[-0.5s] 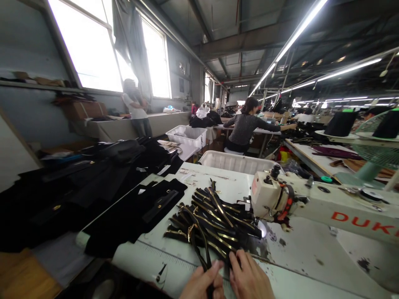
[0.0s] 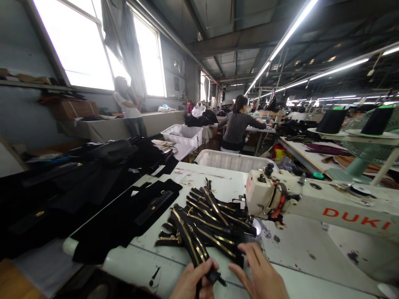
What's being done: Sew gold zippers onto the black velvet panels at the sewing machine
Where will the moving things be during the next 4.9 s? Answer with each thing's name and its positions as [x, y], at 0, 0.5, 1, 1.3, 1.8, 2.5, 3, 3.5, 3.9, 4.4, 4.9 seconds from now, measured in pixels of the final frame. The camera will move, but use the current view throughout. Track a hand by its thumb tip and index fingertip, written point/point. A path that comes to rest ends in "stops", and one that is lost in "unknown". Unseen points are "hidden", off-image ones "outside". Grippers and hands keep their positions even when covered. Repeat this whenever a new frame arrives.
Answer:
smaller bunch of black and gold zippers: [203, 230] [199, 232] [196, 234] [195, 238] [197, 236] [192, 236] [192, 234] [193, 235] [196, 235] [184, 238] [183, 240]
left hand: [211, 257]/[213, 268] [217, 260]/[219, 268] [217, 257]/[218, 275] [214, 258]/[215, 270] [218, 250]/[221, 259] [210, 251]/[211, 265] [213, 245]/[212, 254] [211, 240]/[208, 255] [216, 242]/[219, 246] [201, 245]/[198, 251] [201, 248]/[197, 259]
right hand: [234, 261]/[238, 243] [239, 261]/[234, 252] [226, 267]/[223, 262] [240, 235]/[231, 227] [244, 245]/[234, 236] [229, 260]/[226, 255] [227, 249]/[220, 249] [236, 238]/[242, 231] [229, 257]/[220, 254] [229, 242]/[219, 230] [253, 230]/[237, 215]

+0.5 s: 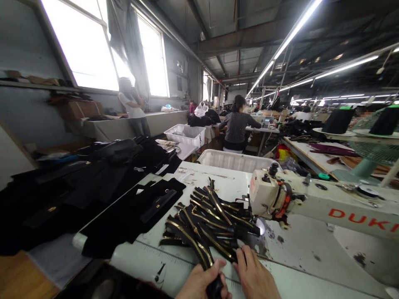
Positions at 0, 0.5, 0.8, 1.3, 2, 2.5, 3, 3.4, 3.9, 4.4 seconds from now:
smaller bunch of black and gold zippers: [203, 231] [200, 233] [199, 237] [201, 235] [196, 235] [196, 233] [197, 233] [200, 234] [188, 236] [187, 239]
left hand: [221, 259]/[223, 267] [221, 255]/[222, 274] [218, 257]/[219, 269] [222, 249]/[224, 258] [214, 250]/[214, 264] [217, 245]/[216, 253] [215, 239]/[212, 254] [220, 241]/[223, 245] [204, 244]/[202, 249] [205, 246]/[202, 257]
right hand: [242, 261]/[238, 252] [230, 266]/[226, 262] [244, 235]/[234, 227] [248, 246]/[238, 236] [233, 260]/[229, 255] [231, 249]/[224, 249] [240, 238]/[245, 231] [233, 256]/[224, 253] [233, 242]/[223, 230] [256, 230]/[240, 216]

